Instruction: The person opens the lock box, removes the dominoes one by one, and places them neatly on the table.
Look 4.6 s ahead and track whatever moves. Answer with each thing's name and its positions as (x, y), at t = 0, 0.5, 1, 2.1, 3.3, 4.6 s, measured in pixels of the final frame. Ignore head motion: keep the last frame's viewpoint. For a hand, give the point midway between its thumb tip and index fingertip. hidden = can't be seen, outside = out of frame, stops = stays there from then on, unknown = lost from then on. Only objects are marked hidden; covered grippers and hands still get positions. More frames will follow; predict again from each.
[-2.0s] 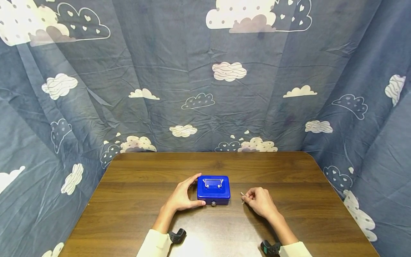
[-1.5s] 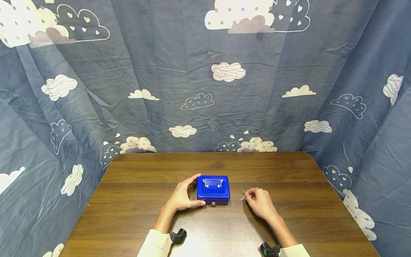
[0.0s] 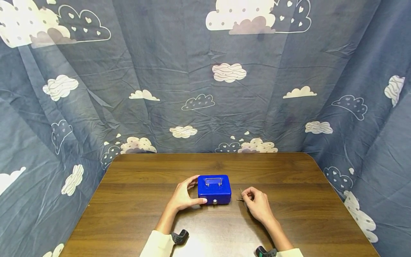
small silver keys on a ring: (242, 198) (240, 197) (240, 192) (226, 199) (219, 198) (218, 197)
right hand: (248, 193) (246, 194) (244, 192) (231, 200) (225, 200) (223, 200)

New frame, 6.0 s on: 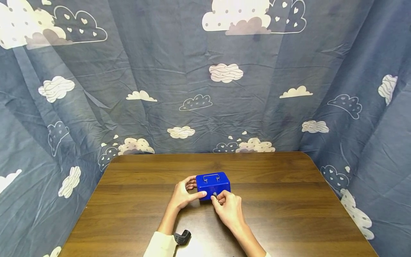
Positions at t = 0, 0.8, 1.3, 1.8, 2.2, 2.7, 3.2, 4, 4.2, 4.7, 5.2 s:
small silver keys on a ring: (216, 196) (216, 196) (215, 196) (216, 197) (216, 198) (216, 198) (216, 197) (215, 198) (215, 199) (216, 201) (215, 204)
right hand: (220, 198) (220, 199) (220, 199) (219, 199) (219, 200) (219, 199) (218, 198) (219, 198) (219, 196) (229, 196) (230, 190)

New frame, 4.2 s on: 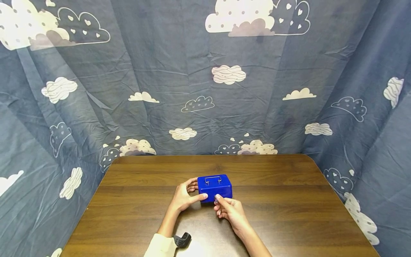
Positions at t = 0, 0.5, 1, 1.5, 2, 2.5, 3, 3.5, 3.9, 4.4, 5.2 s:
small silver keys on a ring: (216, 201) (217, 203) (217, 207) (216, 209) (216, 212) stops
right hand: (221, 199) (231, 199) (232, 193) (232, 195) (232, 196) (233, 198) (233, 198) (234, 198) (236, 195) stops

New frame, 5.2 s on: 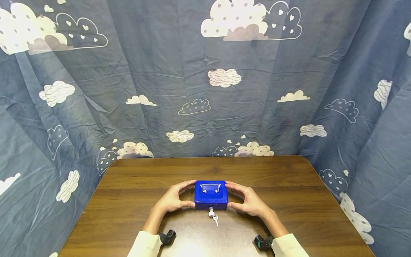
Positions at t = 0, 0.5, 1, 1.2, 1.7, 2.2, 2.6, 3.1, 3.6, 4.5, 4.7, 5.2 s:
left hand: (202, 192) (202, 192) (202, 190) (201, 190) (201, 189) (202, 187) (202, 187) (202, 185) (202, 181) (202, 169) (202, 168) (202, 166)
right hand: (232, 195) (232, 194) (232, 193) (232, 192) (232, 192) (232, 190) (232, 189) (232, 186) (232, 181) (232, 170) stops

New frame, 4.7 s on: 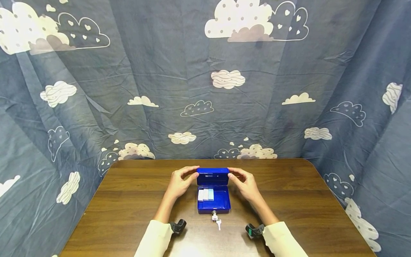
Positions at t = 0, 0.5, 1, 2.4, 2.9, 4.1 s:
left hand: (204, 170) (204, 168) (204, 168) (207, 189) (208, 196) (208, 196)
right hand: (234, 171) (234, 170) (234, 171) (226, 186) (217, 193) (216, 196)

